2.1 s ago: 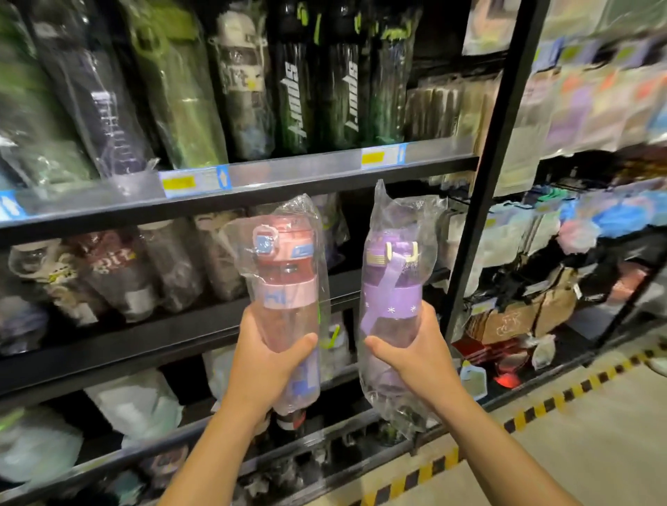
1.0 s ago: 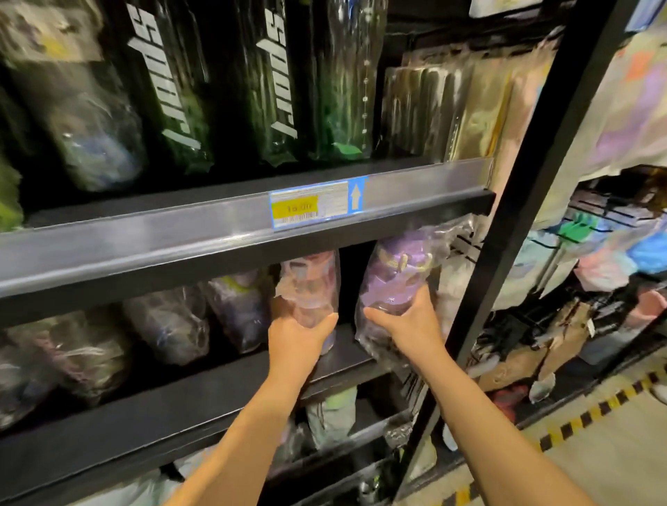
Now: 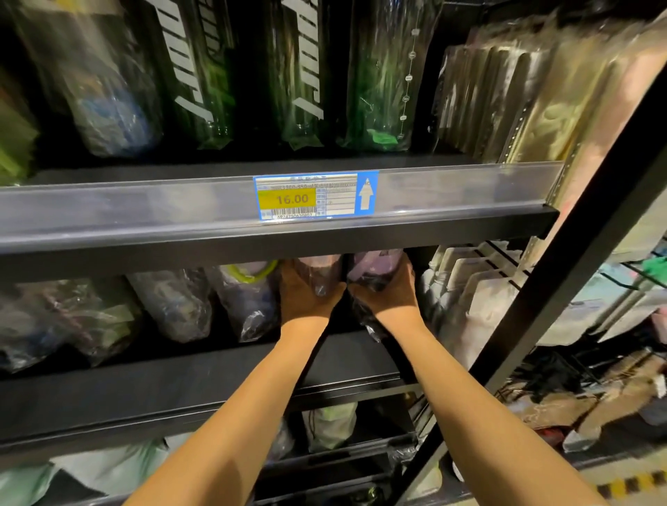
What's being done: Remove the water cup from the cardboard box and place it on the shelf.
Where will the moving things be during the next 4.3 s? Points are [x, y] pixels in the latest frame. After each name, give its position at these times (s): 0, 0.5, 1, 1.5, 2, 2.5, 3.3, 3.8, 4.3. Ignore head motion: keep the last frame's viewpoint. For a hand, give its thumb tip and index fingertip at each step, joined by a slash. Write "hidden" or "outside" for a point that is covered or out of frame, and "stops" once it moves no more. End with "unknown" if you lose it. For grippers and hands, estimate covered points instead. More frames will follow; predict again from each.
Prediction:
left hand: [343, 285]/[293, 258] [304, 343]/[282, 340] outside/[177, 498] outside outside outside outside outside outside
right hand: [348, 289]/[388, 258] [357, 334]/[400, 313] outside outside outside outside outside outside outside

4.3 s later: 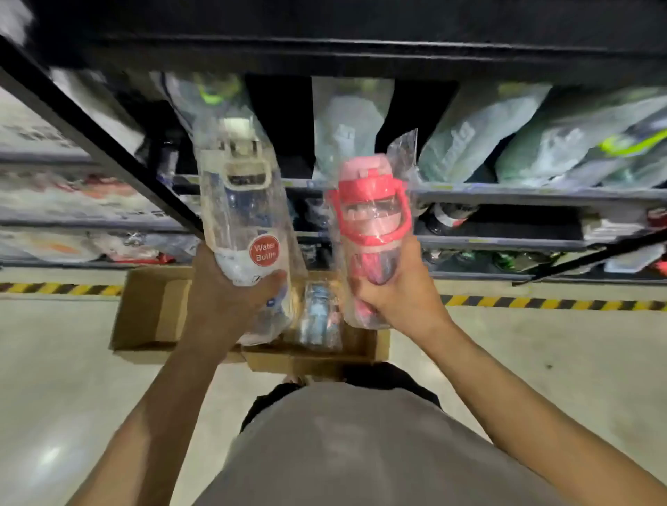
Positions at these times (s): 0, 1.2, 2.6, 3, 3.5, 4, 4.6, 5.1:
clear bottle with white lid and red label: [248, 240] outside outside stops
pink bottle with hot-pink handle: [372, 238] outside outside stops
orange bottle: [275, 303] [275, 303] [275, 303] [275, 303] [275, 303] [275, 303] [281, 308] [287, 311]
left hand: [280, 276]/[229, 245] outside [94, 32]/outside [254, 274]/[240, 251] [299, 331]/[289, 320] [289, 324]/[274, 313] [291, 319]/[270, 314] [293, 324]/[282, 319]
right hand: [350, 284]/[378, 237] outside [241, 29]/outside [319, 274]/[351, 237] [327, 331]/[344, 318] [323, 329]/[341, 320] [317, 325]/[335, 320] [321, 321]/[339, 322]

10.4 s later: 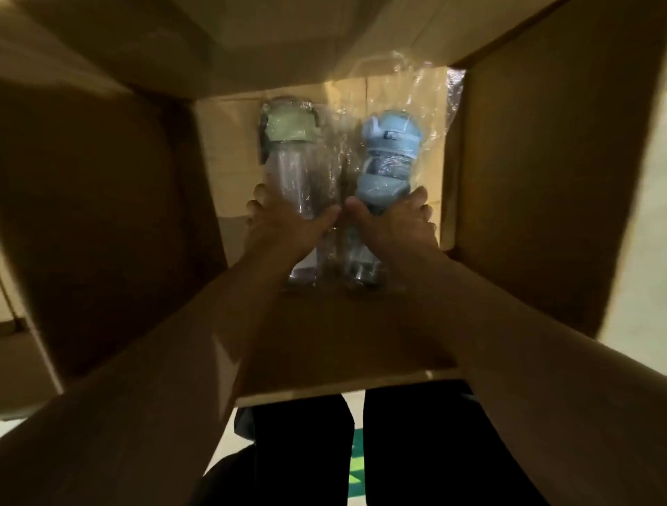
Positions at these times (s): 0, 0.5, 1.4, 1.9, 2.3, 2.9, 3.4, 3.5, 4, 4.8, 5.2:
clear bottle with green lid: [294, 188] [269, 207] hidden hidden hidden hidden hidden hidden hidden hidden hidden
light blue bottle: [381, 193] [393, 207] hidden hidden hidden hidden hidden hidden hidden hidden hidden
left hand: [342, 208]/[264, 187] [301, 217]/[244, 202] unknown
right hand: [347, 199]/[418, 189] [359, 216]/[404, 204] unknown

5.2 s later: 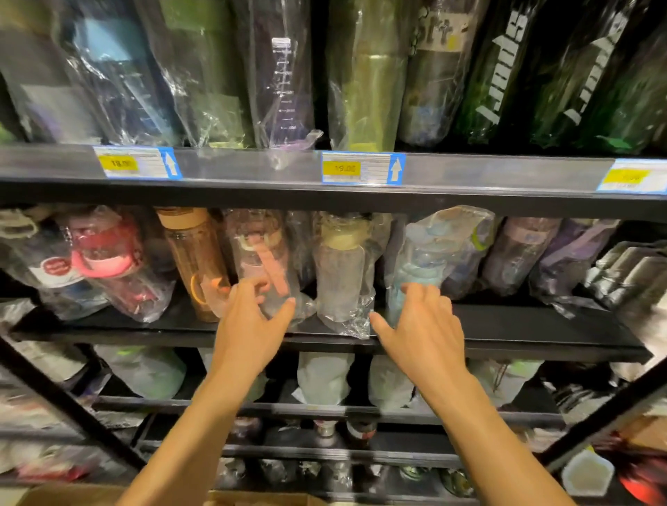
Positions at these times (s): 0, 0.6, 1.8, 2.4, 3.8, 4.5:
clear bottle with white lid and red label: [52, 266] [52, 266] [52, 266] [44, 263] outside hidden
pink bottle with hot-pink handle: [117, 266] [117, 266] [117, 266] [124, 263] [141, 279] [141, 279]
orange bottle: [200, 263] [196, 262] [207, 276] stops
left hand: [291, 298]/[269, 278] [213, 274]/[162, 256] [103, 297]/[95, 280] [66, 270]/[3, 250] [32, 326]/[6, 302] [481, 405]/[444, 364]
right hand: [370, 310]/[405, 292] [234, 279]/[283, 267] [154, 310]/[192, 279] [69, 270]/[147, 252] [93, 319]/[138, 277] [519, 399]/[540, 358]

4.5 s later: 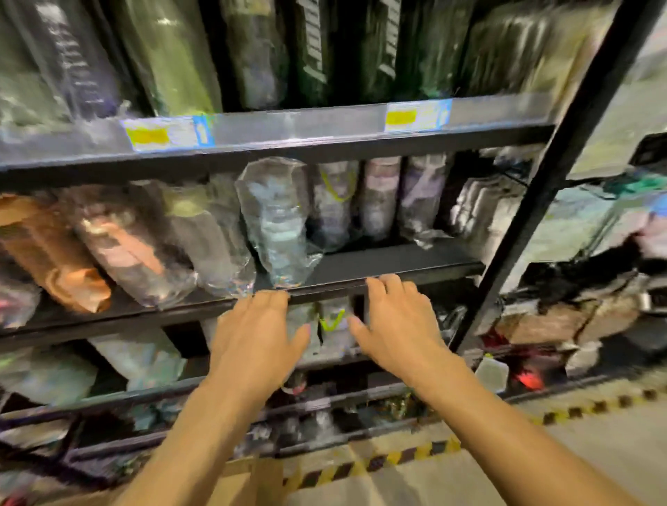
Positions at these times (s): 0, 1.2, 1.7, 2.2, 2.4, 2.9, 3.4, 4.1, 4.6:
pink bottle with blue button: [379, 195] [387, 199] [386, 200] [384, 200] [387, 202] [392, 208] [400, 203] [389, 211] [387, 211]
purple bottle with purple strap: [422, 194] [422, 194] [422, 194] [422, 194] [422, 194] [422, 194] [422, 194] [424, 200] [441, 210]
lilac bottle with lime strap: [332, 203] [339, 206] [343, 206] [347, 207] [344, 210] [344, 210] [375, 205] stops
left hand: [311, 321]/[288, 298] [358, 209]/[308, 200] unknown
right hand: [348, 312]/[370, 278] [365, 199]/[395, 184] unknown

